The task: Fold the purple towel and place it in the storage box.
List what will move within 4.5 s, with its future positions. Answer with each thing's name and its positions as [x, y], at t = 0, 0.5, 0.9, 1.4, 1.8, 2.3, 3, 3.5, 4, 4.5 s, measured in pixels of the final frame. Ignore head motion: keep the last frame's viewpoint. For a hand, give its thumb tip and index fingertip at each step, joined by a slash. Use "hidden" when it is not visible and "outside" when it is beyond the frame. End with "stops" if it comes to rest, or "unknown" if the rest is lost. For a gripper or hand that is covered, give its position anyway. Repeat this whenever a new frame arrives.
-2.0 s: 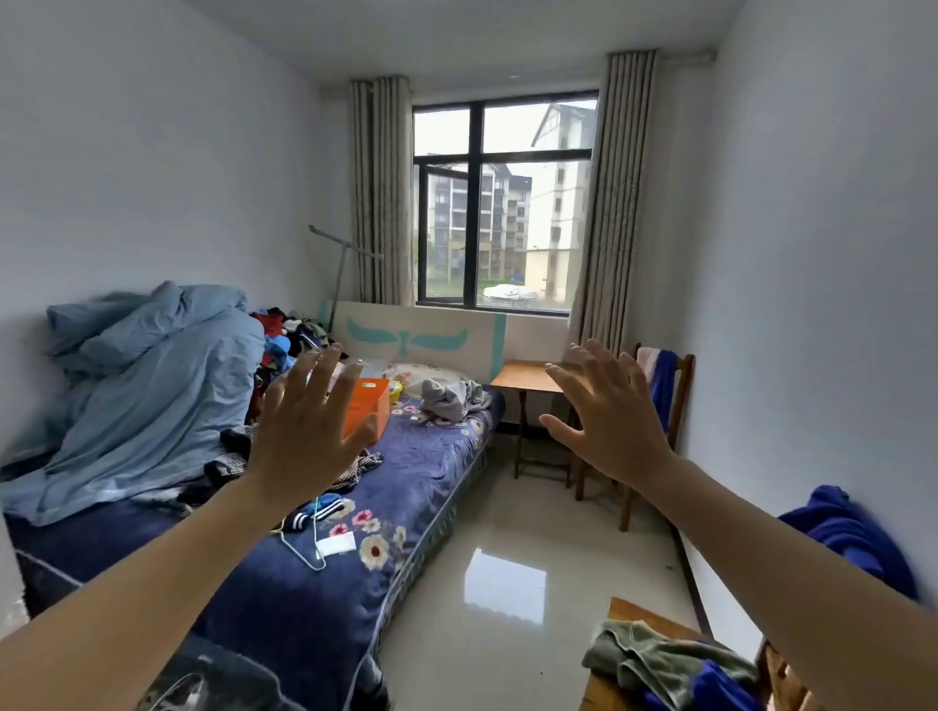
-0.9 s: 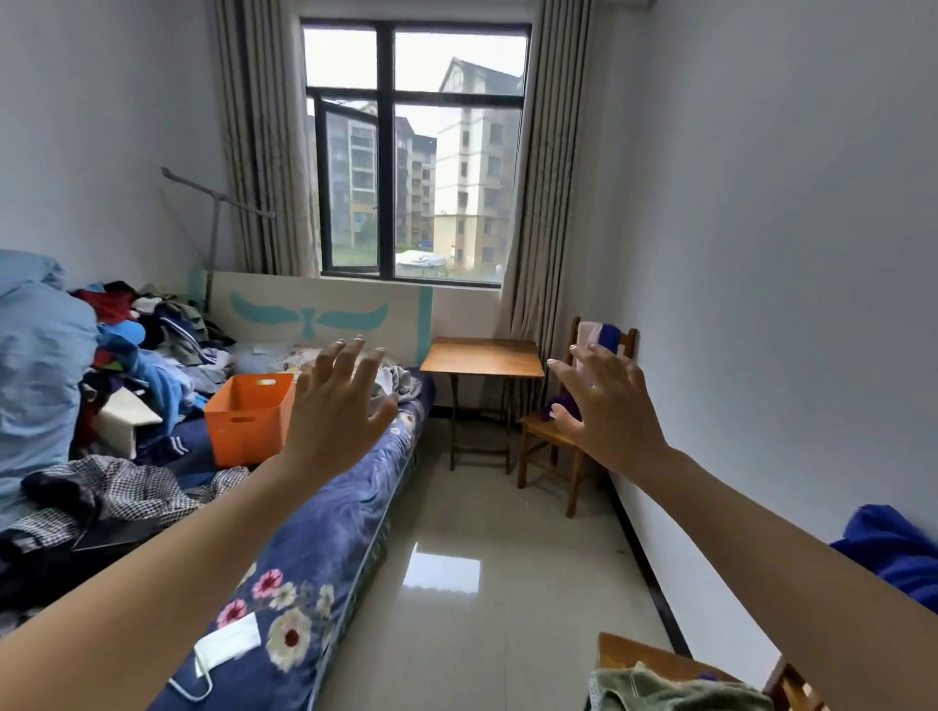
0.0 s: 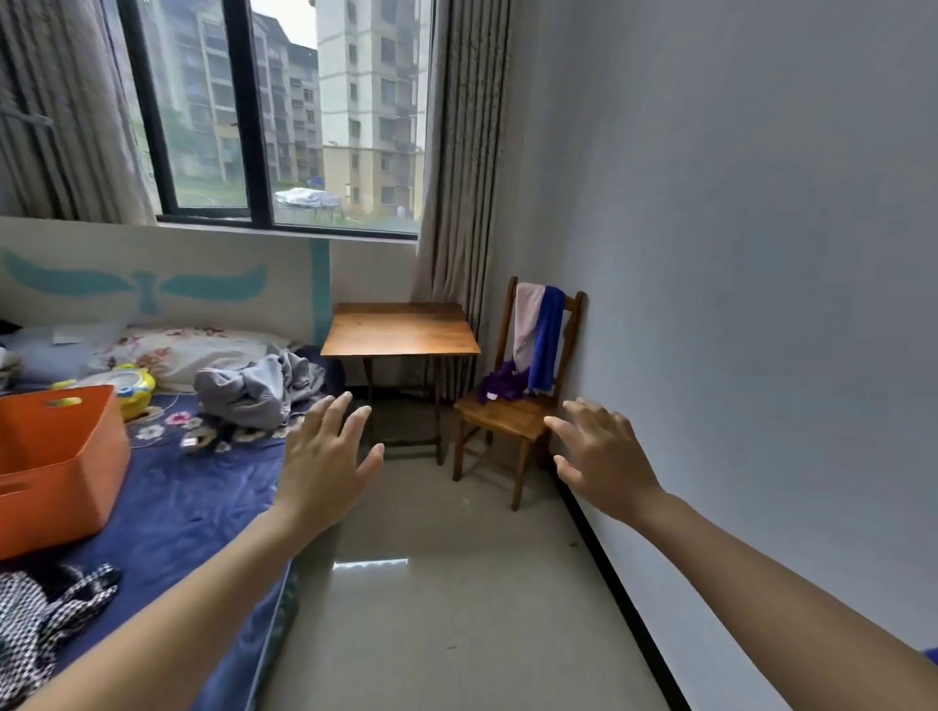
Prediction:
left hand: [376, 445]/[358, 427] [465, 361]/[447, 352] [443, 356]/[435, 343] [464, 348]/[460, 344] [488, 349]/[485, 349] [485, 361]/[483, 365] [486, 358]/[488, 362] [490, 377]/[489, 382] [490, 393]/[479, 392] [496, 402]/[497, 398]
right hand: [561, 468]/[555, 424] [568, 391]/[566, 362] [538, 377]/[536, 357] [531, 357]/[531, 346] [537, 347]/[537, 340] [535, 352]/[533, 350] [523, 351]/[521, 351] [514, 373]/[509, 374] [511, 390]/[501, 383] [519, 399]/[513, 395]

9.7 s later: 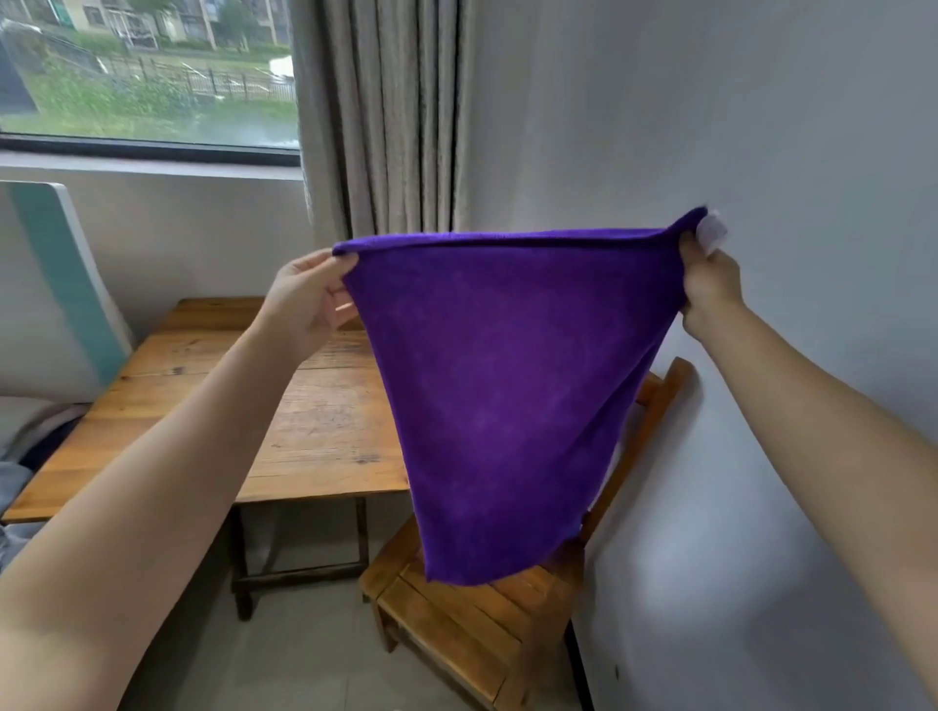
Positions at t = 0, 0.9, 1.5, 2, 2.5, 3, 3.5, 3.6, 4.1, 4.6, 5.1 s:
left hand: [360, 262]/[372, 258] [368, 648]/[379, 646] [405, 587]/[410, 588] [406, 537]/[404, 537] [409, 543]/[406, 548] [427, 552]/[426, 553] [435, 555]/[433, 556] [432, 550]/[428, 552] [404, 566]/[410, 558] [382, 497]/[375, 488] [343, 423]/[351, 420]
right hand: [680, 230]/[669, 238] [657, 567]/[653, 575] [595, 589]/[603, 594] [571, 558]/[571, 561] [547, 559]/[553, 566] [541, 560]/[549, 568] [549, 560]/[557, 564] [553, 561]/[557, 561] [607, 584]/[602, 570] [661, 527]/[648, 517] [642, 452]/[626, 436]

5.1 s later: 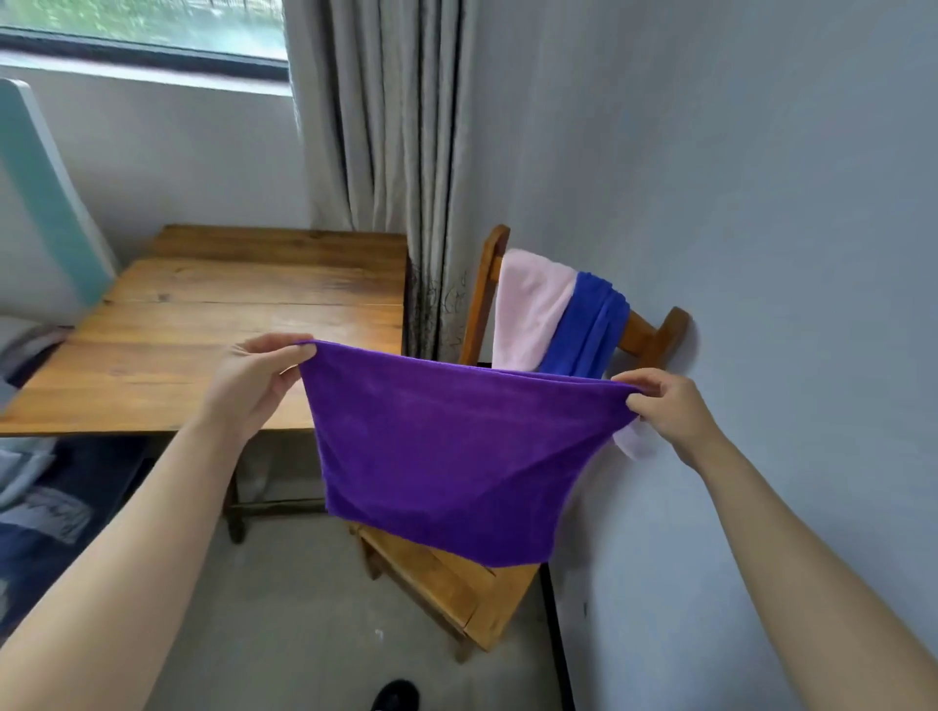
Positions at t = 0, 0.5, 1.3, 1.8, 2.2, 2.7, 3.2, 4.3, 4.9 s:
left hand: [312, 349]/[316, 342] [326, 421]/[342, 417] [354, 453]/[363, 452] [356, 574]/[362, 566] [369, 531]/[372, 527] [375, 490]/[378, 489] [397, 571]/[400, 536] [416, 579]/[419, 557] [401, 523]/[413, 546]
right hand: [625, 398]/[609, 381] [612, 432]/[608, 424] [596, 460]/[595, 448] [555, 583]/[552, 575] [546, 542]/[544, 534] [537, 508]/[537, 502] [502, 560]/[504, 544] [555, 564]/[562, 567] [436, 560]/[442, 558]

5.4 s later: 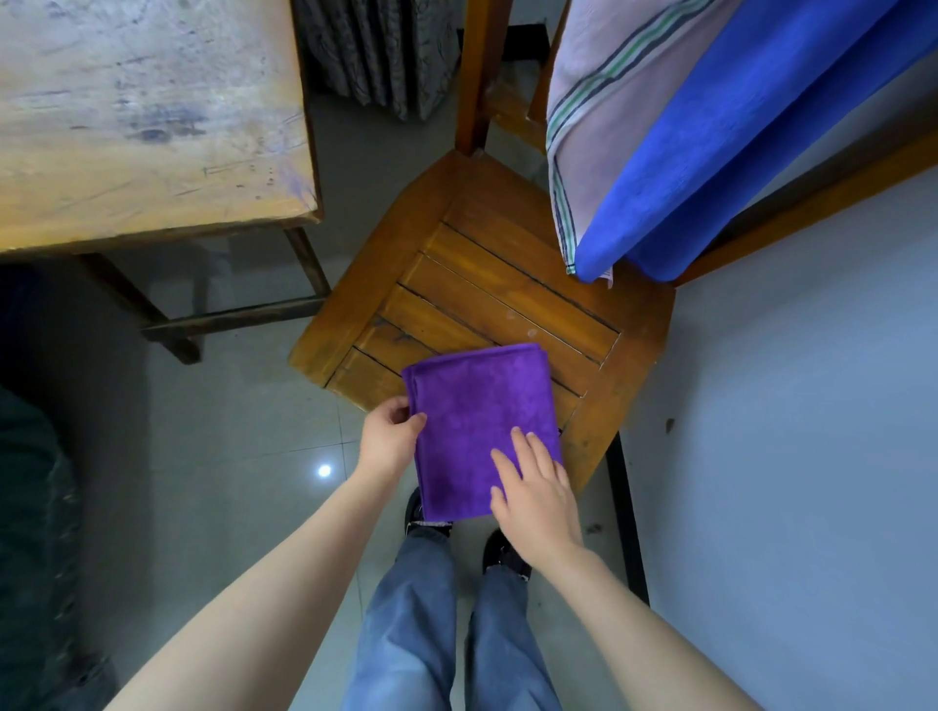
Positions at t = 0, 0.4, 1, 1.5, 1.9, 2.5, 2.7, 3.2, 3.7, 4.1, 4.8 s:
left hand: [423, 412]/[427, 397] [453, 528]/[463, 471] [455, 467]/[468, 446] [463, 544]/[472, 466] [464, 498]/[479, 468] [541, 548]/[629, 487] [575, 552]/[748, 388] unknown
right hand: [489, 509]/[495, 473] [519, 505]/[504, 436] [539, 551]/[516, 469] [533, 503]/[516, 488] [560, 512]/[545, 500] [783, 550]/[855, 551] unknown

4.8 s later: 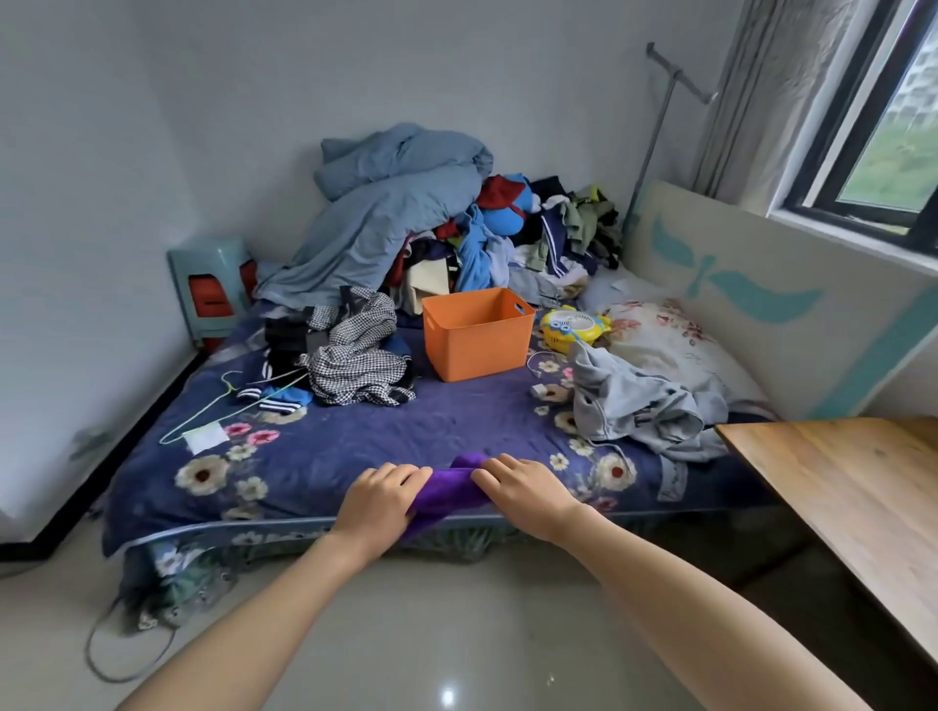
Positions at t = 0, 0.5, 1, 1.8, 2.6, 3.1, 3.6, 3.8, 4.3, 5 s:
left hand: [397, 531]/[424, 486] [457, 467]/[473, 435] [491, 433]/[504, 401] [473, 359]/[478, 344] [457, 303]/[464, 297] [450, 352]/[451, 355] [456, 342]/[454, 345] [455, 329]/[452, 332] [450, 296]/[444, 301] [441, 255]/[439, 252]
right hand: [496, 487]/[483, 476] [528, 459]/[514, 433] [547, 402]/[537, 389] [508, 347]/[501, 332] [491, 312]/[487, 305] [469, 352]/[466, 353] [478, 339]/[476, 342] [482, 325]/[480, 330] [486, 291]/[480, 290] [489, 259]/[486, 251]

